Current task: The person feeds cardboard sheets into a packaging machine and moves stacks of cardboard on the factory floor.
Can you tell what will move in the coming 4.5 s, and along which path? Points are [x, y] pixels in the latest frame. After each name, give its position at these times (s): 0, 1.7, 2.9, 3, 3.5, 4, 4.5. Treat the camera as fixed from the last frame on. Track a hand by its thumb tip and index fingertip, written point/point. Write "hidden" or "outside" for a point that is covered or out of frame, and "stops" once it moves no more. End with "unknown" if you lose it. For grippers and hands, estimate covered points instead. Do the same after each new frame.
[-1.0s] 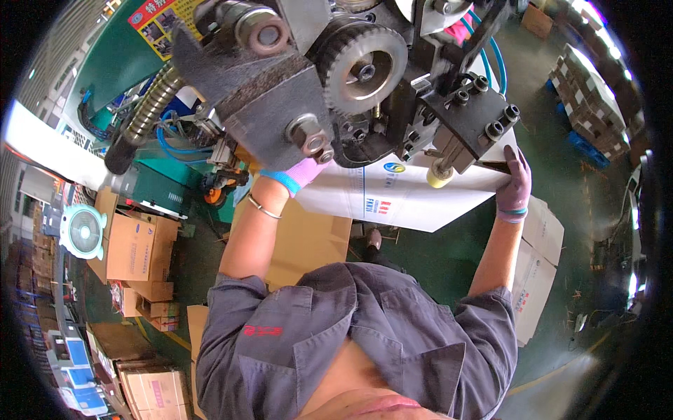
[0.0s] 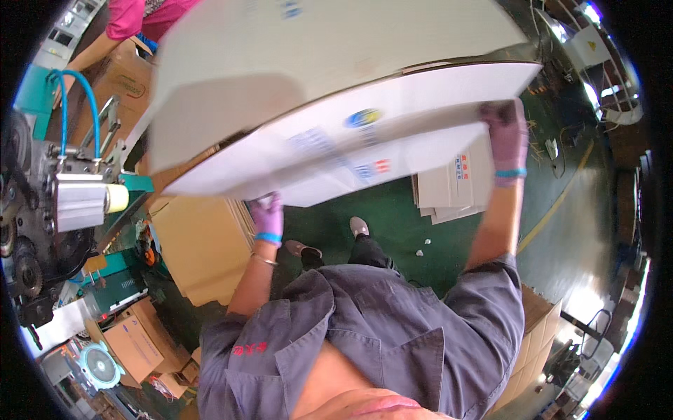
white printed cardboard carton: [342, 121] [448, 103] stops
white printed cardboard carton: hidden [165, 257] [191, 129] [189, 128] [196, 155] [175, 195] [172, 205]
left hand: [277, 193]/[260, 188] [191, 327]/[175, 318] [139, 222]/[125, 211] [137, 224]/[123, 213] [130, 220]/[113, 209] [130, 225]/[119, 209] [118, 217]/[110, 198]
right hand: [503, 98]/[495, 90] [217, 238]/[210, 231] [225, 32]/[211, 48] [209, 30]/[204, 41] [235, 43]/[227, 45] [228, 65]/[215, 54] [236, 83]/[228, 69]

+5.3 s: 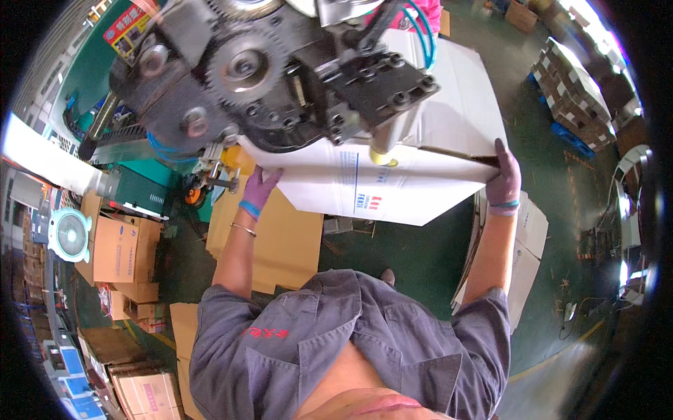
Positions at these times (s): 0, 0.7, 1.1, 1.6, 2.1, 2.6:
white printed cardboard carton: [379, 173] [481, 246] [484, 253] [485, 159] [377, 257] [333, 253]
left hand: [273, 176]/[268, 171] [483, 261]/[483, 248] [488, 278]/[491, 267] [475, 138]/[466, 138] [302, 267]/[290, 250] [318, 256]/[334, 238]
right hand: [499, 158]/[499, 142] [507, 229]/[504, 223] [501, 185]/[504, 180] [453, 247]/[454, 228] [477, 214]/[467, 207] [385, 233]/[396, 223]

